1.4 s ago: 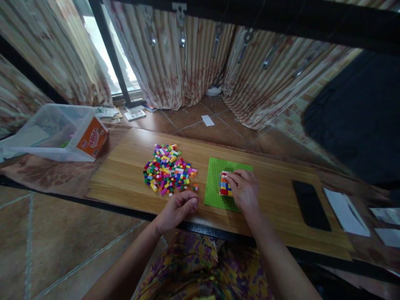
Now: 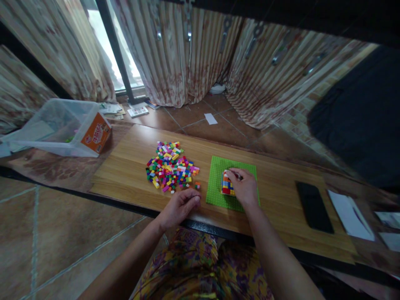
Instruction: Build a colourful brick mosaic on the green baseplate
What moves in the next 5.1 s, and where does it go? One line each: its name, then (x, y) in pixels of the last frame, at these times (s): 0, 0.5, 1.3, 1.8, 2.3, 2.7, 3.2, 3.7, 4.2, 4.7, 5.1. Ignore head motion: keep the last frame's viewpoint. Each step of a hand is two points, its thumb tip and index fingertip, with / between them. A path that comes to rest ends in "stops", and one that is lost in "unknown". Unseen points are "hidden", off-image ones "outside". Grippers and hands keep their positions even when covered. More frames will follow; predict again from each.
lime green brick: hidden hidden hidden hidden hidden hidden (200, 189) (205, 194) (226, 188) (231, 174) (230, 175)
left hand: (200, 199)/(200, 205) (199, 202)/(199, 206) (197, 198)/(197, 195) (191, 196)/(193, 195) (196, 208)/(199, 206) (195, 198)/(198, 192) (203, 193)/(201, 193) (206, 197)/(204, 201) (203, 196)/(203, 201) (201, 197)/(204, 194) (201, 197)/(203, 196)
right hand: (227, 172)/(228, 172) (225, 175)/(222, 173) (204, 185)/(198, 186) (199, 191)/(193, 187) (189, 182)/(186, 181) (202, 182)/(196, 180) (203, 190)/(200, 188) (208, 194)/(205, 197) (231, 190)/(227, 189) (235, 176)/(233, 175) (233, 176)/(234, 175)

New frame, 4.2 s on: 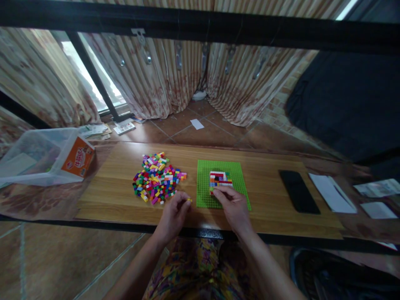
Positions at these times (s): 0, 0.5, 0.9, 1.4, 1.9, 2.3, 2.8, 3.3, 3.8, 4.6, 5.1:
lime green brick: (211, 189) (217, 175) (216, 176) hidden hidden hidden hidden hidden hidden hidden hidden
small yellow brick: (190, 201) (189, 200) (190, 200) (189, 201) (203, 189) (222, 177) (222, 176) (222, 176) hidden hidden hidden
left hand: (191, 201)/(191, 206) (190, 203)/(192, 199) (190, 203)/(193, 201) (190, 202)/(192, 201) (201, 192)/(203, 191) (219, 178)/(222, 178) (220, 177)/(222, 176) (220, 178)/(221, 179) (221, 179)/(223, 182) (219, 184)/(222, 182) (166, 199)/(169, 195)
right hand: (215, 190)/(212, 190) (220, 176)/(219, 176) (218, 176)/(220, 175) (216, 176)/(219, 174) (235, 174)/(233, 173) (235, 178)/(231, 178) (234, 179)/(231, 178) (234, 179)/(230, 179) (234, 179)/(230, 179) (223, 174)/(226, 171) (233, 174)/(231, 172)

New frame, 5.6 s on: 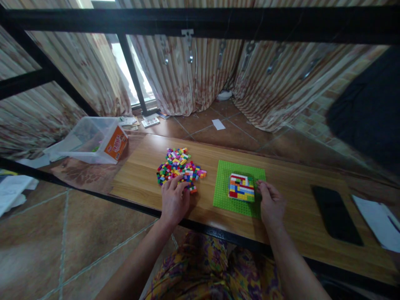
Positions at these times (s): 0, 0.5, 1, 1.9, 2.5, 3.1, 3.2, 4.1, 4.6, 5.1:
left hand: (188, 189)/(189, 184) (197, 178)/(198, 177) (234, 181)/(235, 181) (242, 182)/(239, 182) (238, 186)/(240, 178) (239, 190)/(242, 182) (239, 190)/(242, 182) (189, 191)/(189, 184) (200, 176)/(204, 173) (203, 176)/(203, 178)

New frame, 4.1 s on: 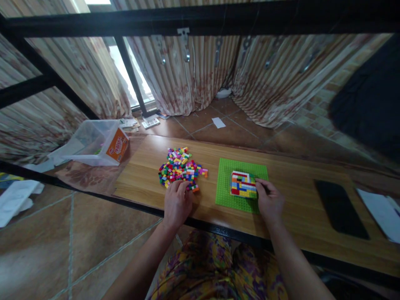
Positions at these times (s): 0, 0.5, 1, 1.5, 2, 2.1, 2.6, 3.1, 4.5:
orange brick: hidden hidden hidden (225, 189) (229, 193) (229, 194) (230, 197) (251, 178) (242, 178)
pink brick: hidden hidden (204, 173) (220, 186) (224, 190) (224, 192) (225, 193) (217, 193) (214, 193)
left hand: (191, 190)/(191, 183) (201, 174)/(205, 172) (205, 175)/(204, 176) (226, 191)/(223, 189) (229, 193)/(227, 195) (229, 193)/(227, 196) (229, 195)/(227, 199) (219, 194)/(216, 200) (217, 194)/(215, 199)
right hand: (258, 184)/(255, 181) (258, 183)/(255, 180) (258, 183)/(255, 181) (241, 188)/(236, 185) (230, 192)/(227, 196) (229, 193)/(226, 199) (231, 196)/(228, 202) (253, 180)/(250, 181) (242, 179)/(241, 178)

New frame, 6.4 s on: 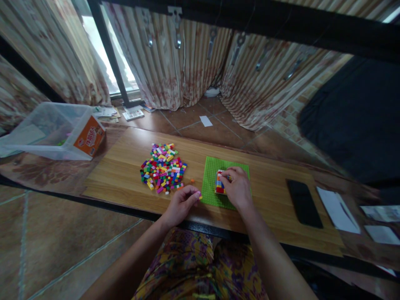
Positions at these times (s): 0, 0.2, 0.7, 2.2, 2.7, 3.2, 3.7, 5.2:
pink brick: (199, 194) (199, 194) (199, 194) hidden (236, 176) (237, 177) (236, 176) (233, 177)

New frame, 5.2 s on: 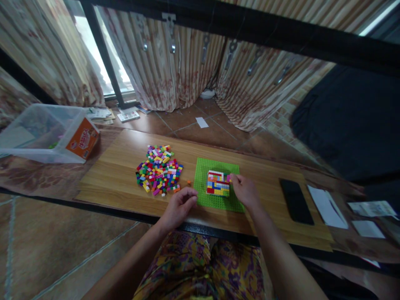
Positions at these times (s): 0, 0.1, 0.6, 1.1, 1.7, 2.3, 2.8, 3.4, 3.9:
pink brick: (228, 178) (230, 177) (227, 189) (223, 206) (178, 198) (189, 198) (230, 180) (225, 176) (224, 176)
left hand: (198, 198)/(198, 197) (199, 196)/(199, 196) (221, 197)/(215, 204) (223, 199)/(220, 206) (183, 201)/(180, 199) (191, 199)/(192, 196) (206, 203)/(203, 196) (196, 197)/(193, 193) (194, 197)/(192, 194)
right hand: (231, 174)/(231, 186) (232, 175)/(231, 187) (219, 196)/(218, 210) (226, 199)/(225, 214) (182, 178)/(186, 184) (192, 204)/(186, 193) (229, 185)/(225, 180) (226, 180)/(223, 173) (227, 173)/(227, 170)

